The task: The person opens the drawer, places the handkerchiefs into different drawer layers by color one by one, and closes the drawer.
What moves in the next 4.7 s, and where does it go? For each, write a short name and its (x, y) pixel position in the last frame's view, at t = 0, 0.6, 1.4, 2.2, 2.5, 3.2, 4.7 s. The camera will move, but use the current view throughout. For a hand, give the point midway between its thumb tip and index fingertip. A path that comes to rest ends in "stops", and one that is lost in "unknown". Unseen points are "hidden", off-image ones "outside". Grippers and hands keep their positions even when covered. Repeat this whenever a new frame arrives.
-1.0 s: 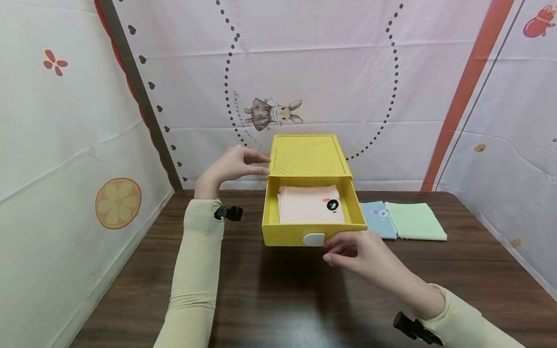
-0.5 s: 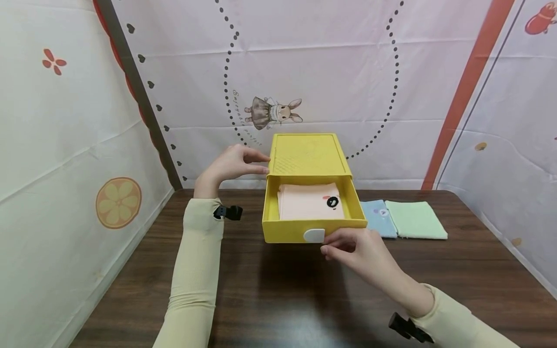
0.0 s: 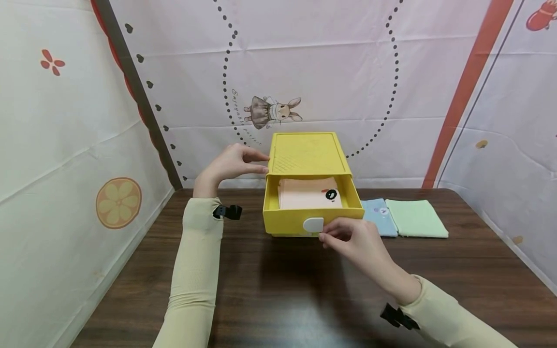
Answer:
yellow drawer with white tab: (312, 212) (311, 203) (310, 193) (309, 189) stops
right hand: (317, 237) (315, 224) (311, 208) (310, 200) (311, 198) (310, 197) (308, 222)

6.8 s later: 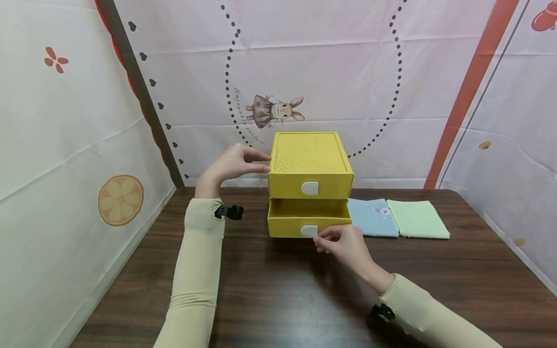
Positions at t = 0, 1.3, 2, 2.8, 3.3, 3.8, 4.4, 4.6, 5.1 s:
yellow drawer with white tab: (310, 218) (310, 227) (310, 231) (310, 236) stops
right hand: (311, 241) (313, 258) (313, 266) (313, 275) (314, 275) (315, 276) (335, 279) (344, 278) (365, 265)

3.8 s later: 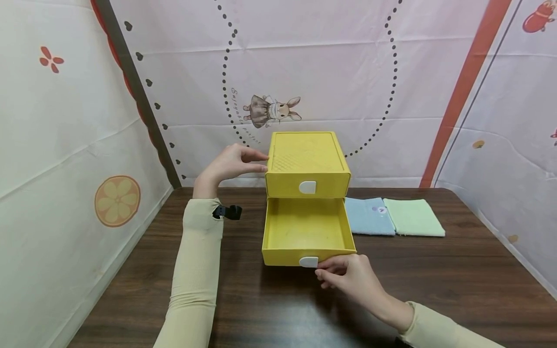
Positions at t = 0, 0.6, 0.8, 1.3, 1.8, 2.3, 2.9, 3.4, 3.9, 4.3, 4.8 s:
right hand: (313, 275) (332, 277) (342, 276) (362, 263) (381, 245) (398, 231) (411, 220) (421, 216) stops

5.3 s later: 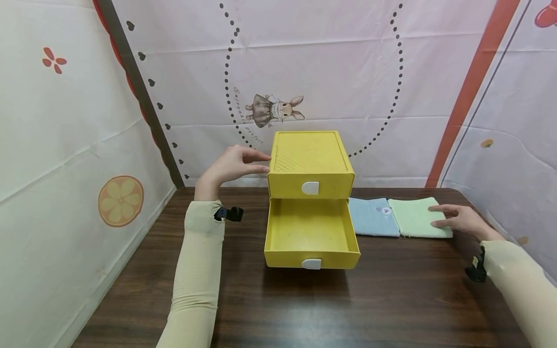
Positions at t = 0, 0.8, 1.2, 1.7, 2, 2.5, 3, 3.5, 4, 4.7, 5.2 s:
light green folded handkerchief: (419, 217) (423, 215) (427, 213) (432, 210) (433, 209) (431, 209) (426, 209) (417, 209) (409, 210) (394, 211) (375, 211)
right hand: (429, 216) (434, 209) (437, 206) (443, 203) (445, 200) (443, 200) (441, 199) (432, 199) (426, 199) (413, 199) (391, 199)

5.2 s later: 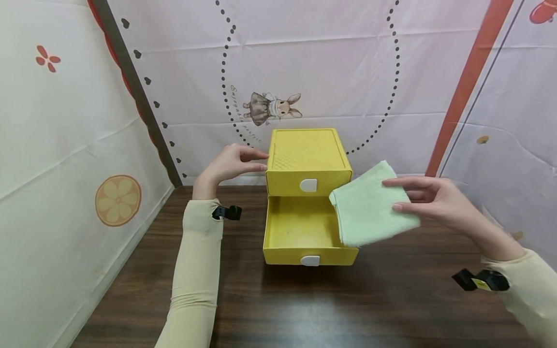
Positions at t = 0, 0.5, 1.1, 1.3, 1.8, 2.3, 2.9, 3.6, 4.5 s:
light green folded handkerchief: (372, 208) (355, 210) (338, 212) (334, 213) (325, 217) (321, 221) (320, 225) (318, 230) (314, 226)
right hand: (388, 195) (368, 198) (350, 199) (345, 201) (334, 207) (328, 211) (327, 217) (326, 223) (322, 218)

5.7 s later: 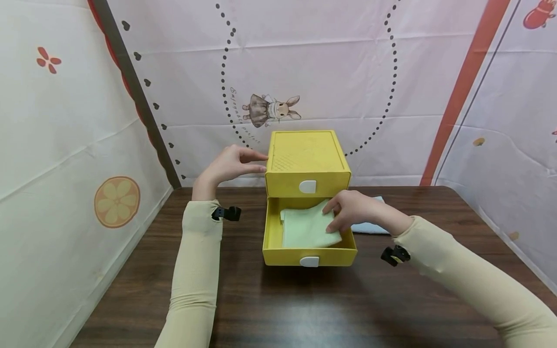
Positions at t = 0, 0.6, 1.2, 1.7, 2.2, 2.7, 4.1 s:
right hand: (323, 223) (321, 220) (320, 218) (323, 217) (324, 219) (325, 213) (327, 250)

